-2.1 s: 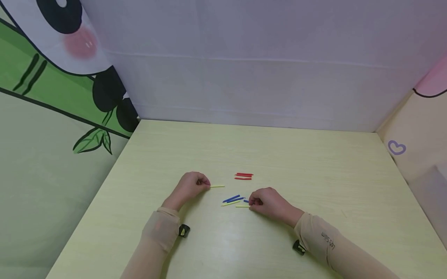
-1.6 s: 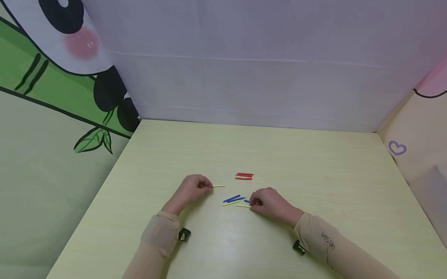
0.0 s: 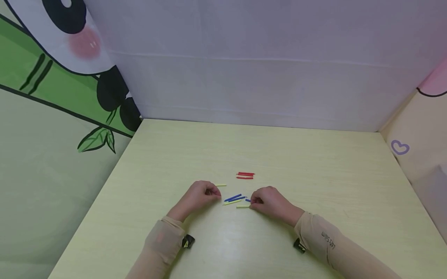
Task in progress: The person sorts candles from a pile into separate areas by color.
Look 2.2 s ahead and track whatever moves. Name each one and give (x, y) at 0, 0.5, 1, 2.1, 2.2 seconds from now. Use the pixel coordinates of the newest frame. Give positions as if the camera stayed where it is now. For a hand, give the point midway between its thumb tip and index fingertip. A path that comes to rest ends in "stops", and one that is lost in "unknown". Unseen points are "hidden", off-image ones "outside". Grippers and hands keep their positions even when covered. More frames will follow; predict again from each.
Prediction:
yellow candle: (244, 207) (243, 205) (241, 199) (235, 192) (235, 191)
right hand: (244, 206) (243, 204) (241, 200) (235, 194) (235, 193)

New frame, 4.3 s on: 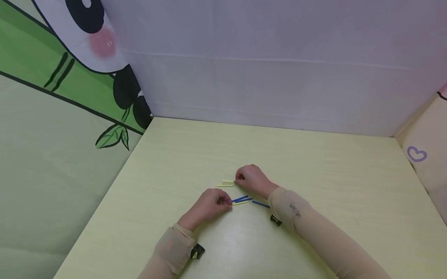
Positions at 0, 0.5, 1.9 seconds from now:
yellow candle: (241, 203) (244, 200) (250, 196)
left hand: (225, 205) (228, 203) (235, 196)
right hand: (229, 182) (229, 181) (236, 176)

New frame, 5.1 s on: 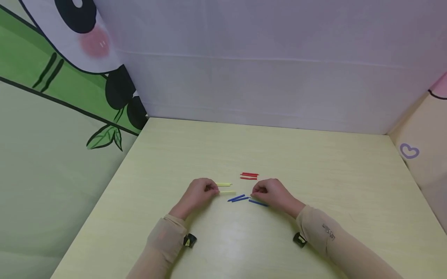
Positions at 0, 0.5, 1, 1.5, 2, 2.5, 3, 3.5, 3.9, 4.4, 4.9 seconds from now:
right hand: (246, 196) (251, 195) (256, 195) (258, 198) (257, 203) stops

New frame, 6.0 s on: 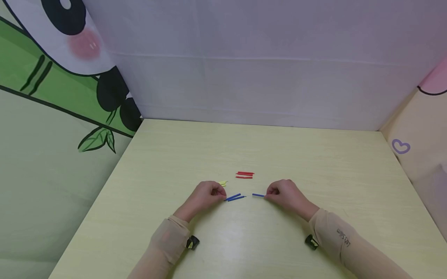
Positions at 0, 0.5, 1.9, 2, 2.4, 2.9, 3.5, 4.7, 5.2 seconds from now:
blue candle: (260, 195) (263, 194) (268, 190) stops
blue candle: (233, 197) (233, 197) (233, 197) (233, 197) (233, 197) (235, 196) (235, 196) (233, 189) (234, 188)
right hand: (259, 197) (263, 196) (268, 192) stops

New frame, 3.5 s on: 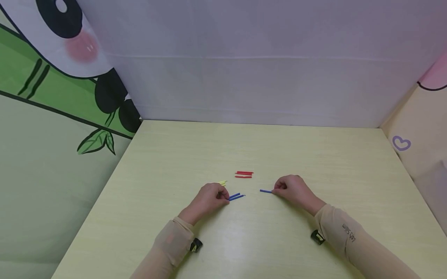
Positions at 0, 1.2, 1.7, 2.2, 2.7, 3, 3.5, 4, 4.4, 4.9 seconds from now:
blue candle: (236, 198) (237, 199) (238, 200) (240, 200) (243, 200) (245, 199) (248, 198) (253, 198) (259, 196) (263, 196)
left hand: (222, 200) (222, 201) (223, 200) (225, 200) (229, 200) (230, 199) (234, 198) (238, 197) (244, 195) (248, 194)
right hand: (267, 192) (267, 192) (268, 192) (268, 192) (268, 193) (267, 194) (267, 197) (267, 201) (266, 204) (266, 206)

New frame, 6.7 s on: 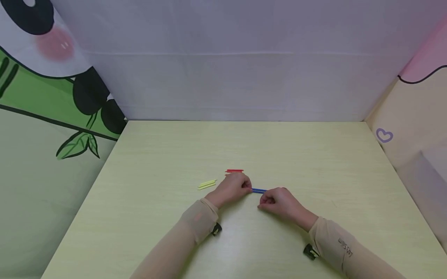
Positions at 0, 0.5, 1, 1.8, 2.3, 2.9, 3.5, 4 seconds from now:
left hand: (245, 190) (245, 190) (245, 191) (241, 193) (237, 196) (234, 201) (232, 205) (230, 209)
right hand: (253, 207) (251, 207) (249, 207) (247, 206) (246, 206) (243, 204) (240, 203) (237, 202)

